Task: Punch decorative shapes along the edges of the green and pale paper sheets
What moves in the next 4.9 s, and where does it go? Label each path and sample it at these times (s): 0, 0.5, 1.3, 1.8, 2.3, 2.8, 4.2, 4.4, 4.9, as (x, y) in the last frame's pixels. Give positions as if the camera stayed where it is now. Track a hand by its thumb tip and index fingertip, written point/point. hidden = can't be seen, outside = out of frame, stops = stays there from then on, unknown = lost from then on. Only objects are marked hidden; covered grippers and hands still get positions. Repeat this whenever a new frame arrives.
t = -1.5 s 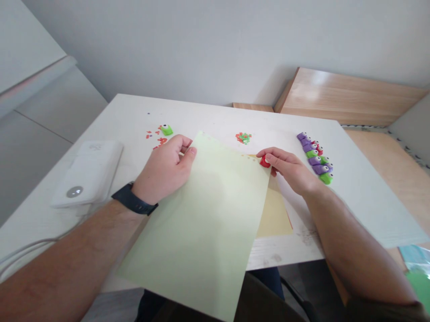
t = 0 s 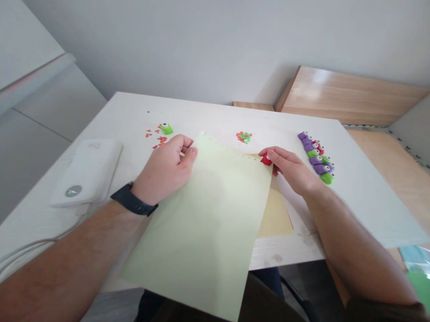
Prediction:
light green paper sheet: (207, 219) (207, 219) (208, 219) (209, 219) (209, 219) (209, 219) (207, 213) (207, 212) (207, 209)
left hand: (196, 151)/(194, 152) (197, 151)/(194, 152) (197, 151)/(193, 152) (196, 152)/(194, 151) (196, 151)/(193, 151) (196, 152)/(194, 151) (193, 146)/(190, 145) (192, 145)/(190, 145) (189, 143)/(187, 144)
right hand: (267, 151)/(260, 157) (267, 152)/(261, 158) (267, 151)/(261, 158) (266, 148)/(261, 159) (266, 147)/(265, 162) (266, 147)/(265, 163) (269, 147)/(270, 148) (271, 145)/(269, 149) (270, 146)/(269, 152)

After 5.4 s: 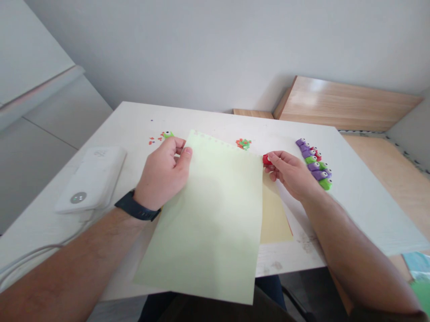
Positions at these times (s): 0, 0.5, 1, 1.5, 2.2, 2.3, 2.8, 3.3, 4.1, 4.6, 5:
light green paper sheet: (208, 216) (208, 216) (208, 215) (208, 217) (206, 220) (206, 221) (205, 226) (205, 226) (206, 217) (210, 212) (210, 213)
small red craft punch: (267, 160) (265, 161) (265, 162) (264, 162) (269, 156) (269, 156) (265, 148) (266, 149) (268, 155) (267, 158) (266, 159)
left hand: (191, 150)/(189, 152) (191, 150)/(189, 152) (190, 150)/(188, 152) (192, 151)/(191, 152) (192, 154)/(190, 154) (192, 155)/(191, 155) (196, 158)/(194, 159) (197, 158)/(194, 159) (193, 153)/(190, 154) (190, 150)/(188, 150) (190, 150)/(188, 150)
right hand: (268, 154)/(267, 160) (266, 156)/(266, 159) (265, 158)/(266, 161) (264, 158)/(264, 161) (272, 151)/(270, 156) (272, 151)/(271, 156) (267, 146)/(267, 149) (268, 144)/(268, 148) (270, 150)/(270, 152) (268, 153)/(269, 157) (267, 153)/(267, 158)

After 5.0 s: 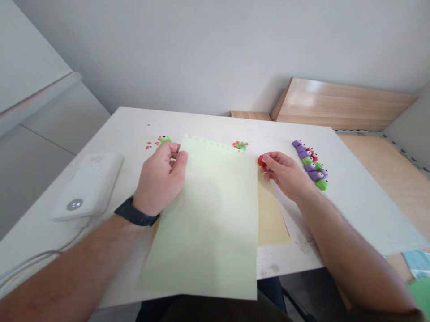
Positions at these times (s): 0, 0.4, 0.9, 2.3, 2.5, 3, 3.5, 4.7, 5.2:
right hand: (263, 155)/(263, 160) (263, 156)/(263, 161) (264, 155)/(264, 160) (261, 157)/(263, 161) (261, 157)/(262, 161) (260, 158)/(260, 160) (260, 159)/(259, 160) (259, 162)/(260, 163) (257, 163)/(260, 162)

